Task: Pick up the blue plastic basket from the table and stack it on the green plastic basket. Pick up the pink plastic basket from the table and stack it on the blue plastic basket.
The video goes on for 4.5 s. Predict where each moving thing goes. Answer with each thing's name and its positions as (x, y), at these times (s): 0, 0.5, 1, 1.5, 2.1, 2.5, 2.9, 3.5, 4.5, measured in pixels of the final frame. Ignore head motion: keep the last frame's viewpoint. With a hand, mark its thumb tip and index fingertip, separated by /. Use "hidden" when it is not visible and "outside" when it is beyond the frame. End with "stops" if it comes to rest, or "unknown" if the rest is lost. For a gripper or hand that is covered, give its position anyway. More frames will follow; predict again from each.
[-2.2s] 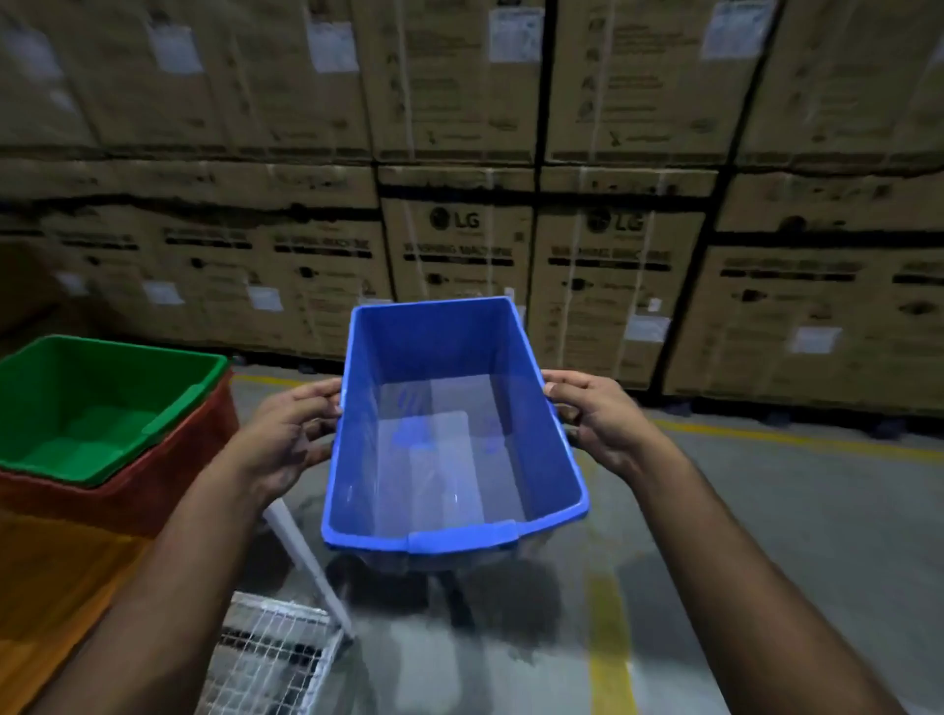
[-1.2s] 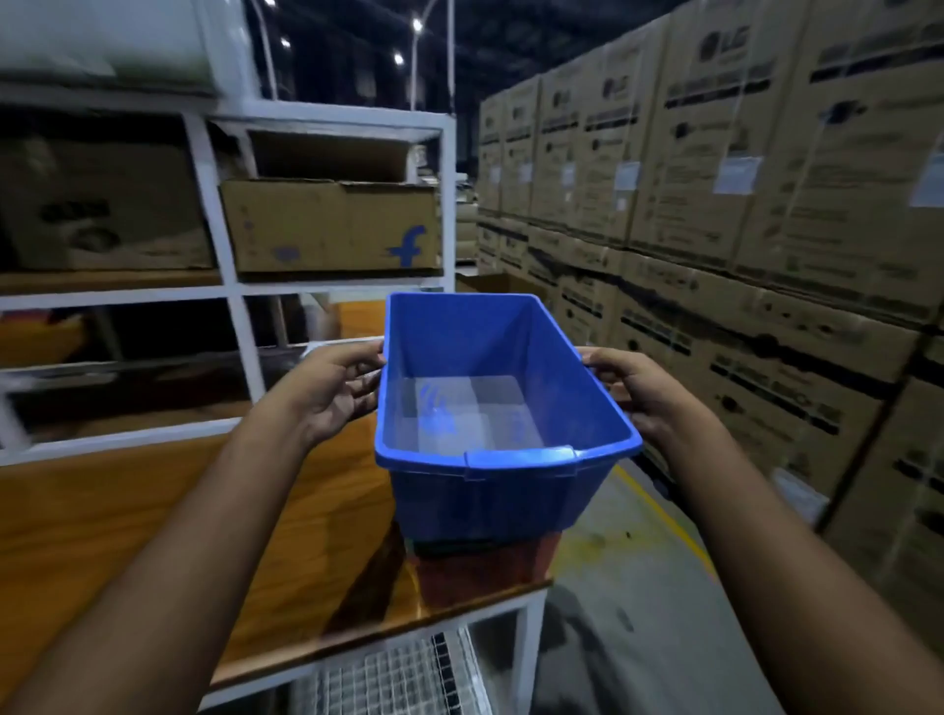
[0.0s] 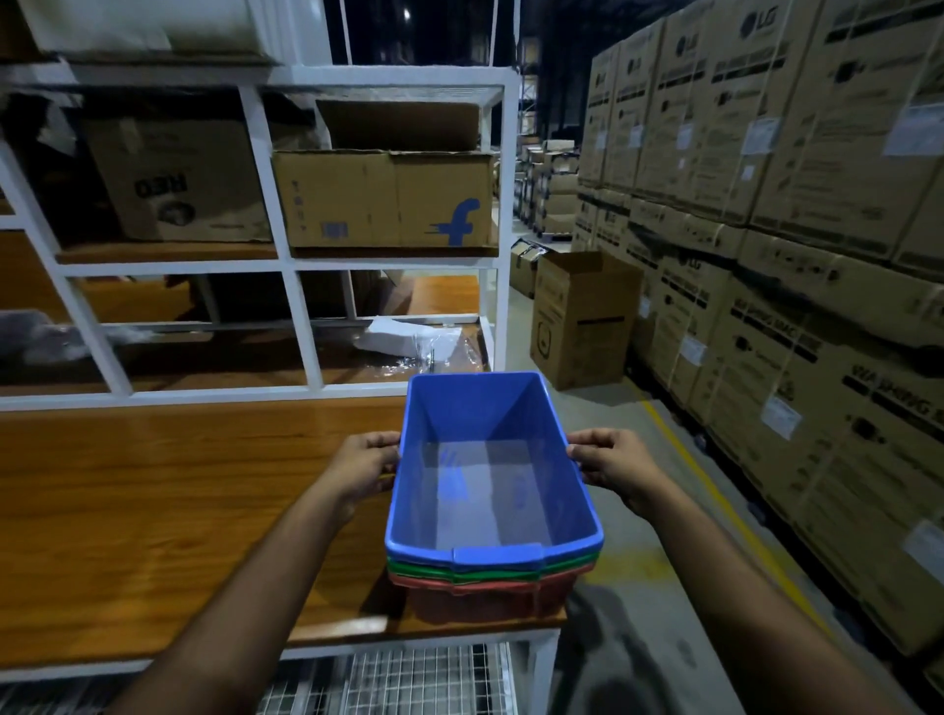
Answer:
blue plastic basket: (487, 472) (484, 470) (469, 452) stops
left hand: (399, 454)/(409, 440) (398, 479)/(393, 443) (110, 680)/(80, 619) outside outside outside outside outside outside
right hand: (569, 453)/(566, 448) (544, 468)/(548, 434) (220, 629)/(227, 552) outside outside outside outside outside outside

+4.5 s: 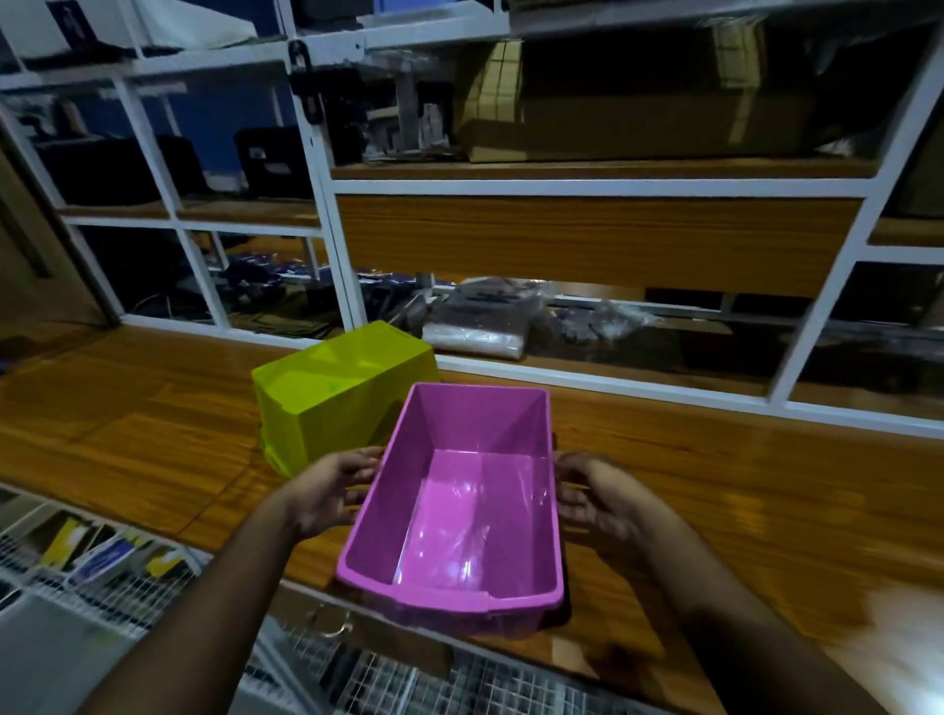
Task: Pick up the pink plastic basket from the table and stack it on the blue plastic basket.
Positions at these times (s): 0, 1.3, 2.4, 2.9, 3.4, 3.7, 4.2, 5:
pink plastic basket: (465, 501) outside hidden hidden hidden hidden hidden outside
left hand: (376, 469)/(396, 454) outside unknown

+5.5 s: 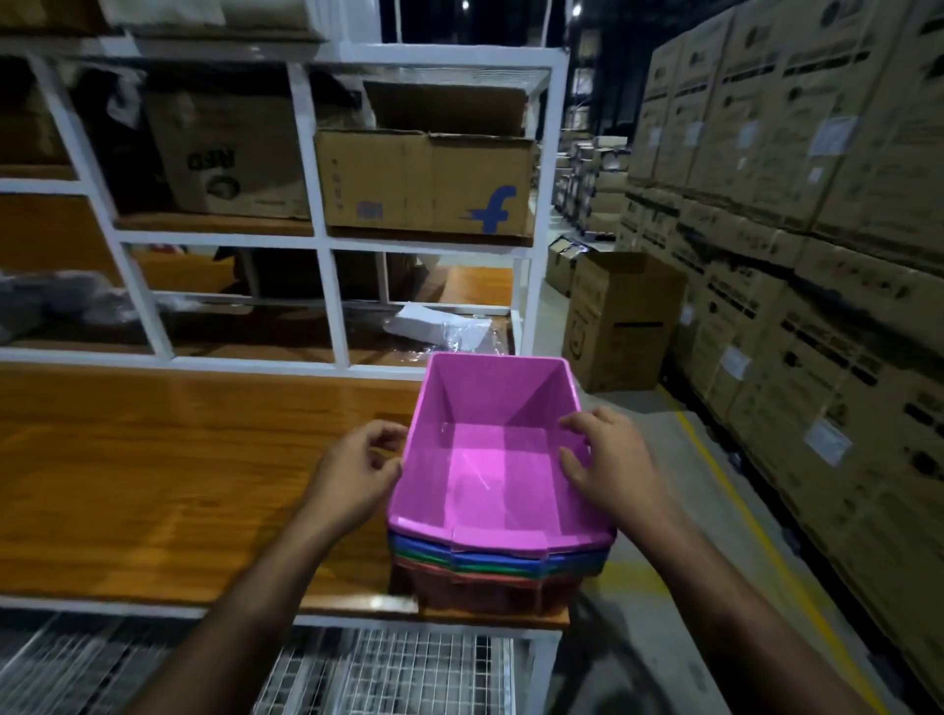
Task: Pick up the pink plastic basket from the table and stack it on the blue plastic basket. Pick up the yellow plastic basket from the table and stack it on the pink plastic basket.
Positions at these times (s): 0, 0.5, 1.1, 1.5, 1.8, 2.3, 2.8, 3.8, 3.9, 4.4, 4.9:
pink plastic basket: (497, 454) (516, 428) stops
left hand: (401, 461)/(411, 430) (146, 567)/(109, 511) outside outside outside outside outside outside outside outside outside
right hand: (560, 448)/(559, 418) (324, 493)/(338, 433) outside outside outside outside outside outside outside outside outside

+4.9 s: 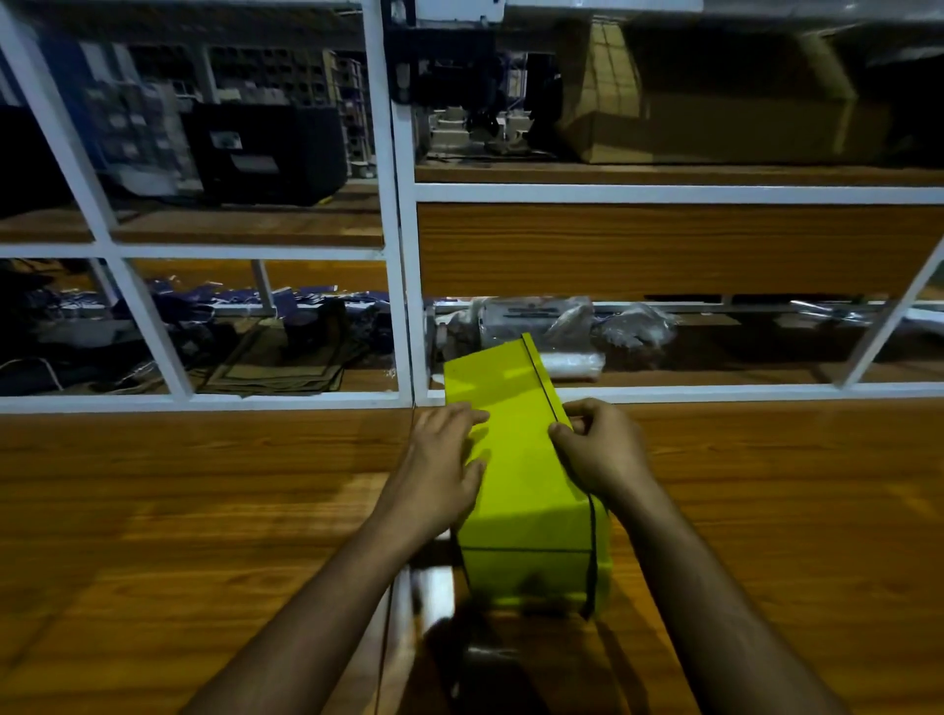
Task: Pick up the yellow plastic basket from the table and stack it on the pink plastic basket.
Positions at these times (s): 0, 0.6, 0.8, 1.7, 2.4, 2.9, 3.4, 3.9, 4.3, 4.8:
yellow plastic basket: (524, 472) (471, 483) (459, 481) (438, 502) (657, 582) outside outside hidden hidden outside
left hand: (485, 455)/(487, 408) (421, 400)/(423, 413) (389, 414)/(408, 419) (341, 491)/(358, 467) (559, 510)/(584, 489) outside outside outside unknown
right hand: (551, 423)/(558, 413) (540, 441)/(550, 436) (542, 466)/(531, 464) (519, 469)/(505, 461) (808, 617)/(789, 598) outside unknown

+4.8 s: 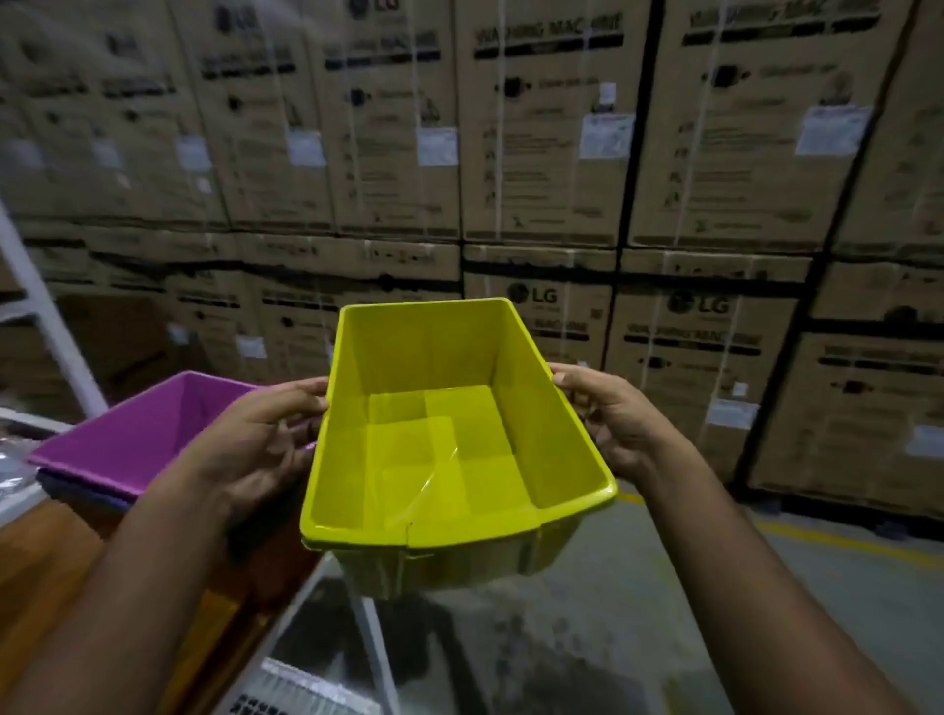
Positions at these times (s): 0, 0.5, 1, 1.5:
yellow plastic basket: (447, 439) (269, 355) (212, 379) (224, 422)
left hand: (329, 408)/(356, 385) (144, 345)/(163, 323) (84, 390)/(85, 375) (116, 457)/(124, 432)
right hand: (552, 383)/(532, 373) (344, 293)/(322, 295) (256, 312)/(236, 318) (268, 365)/(248, 370)

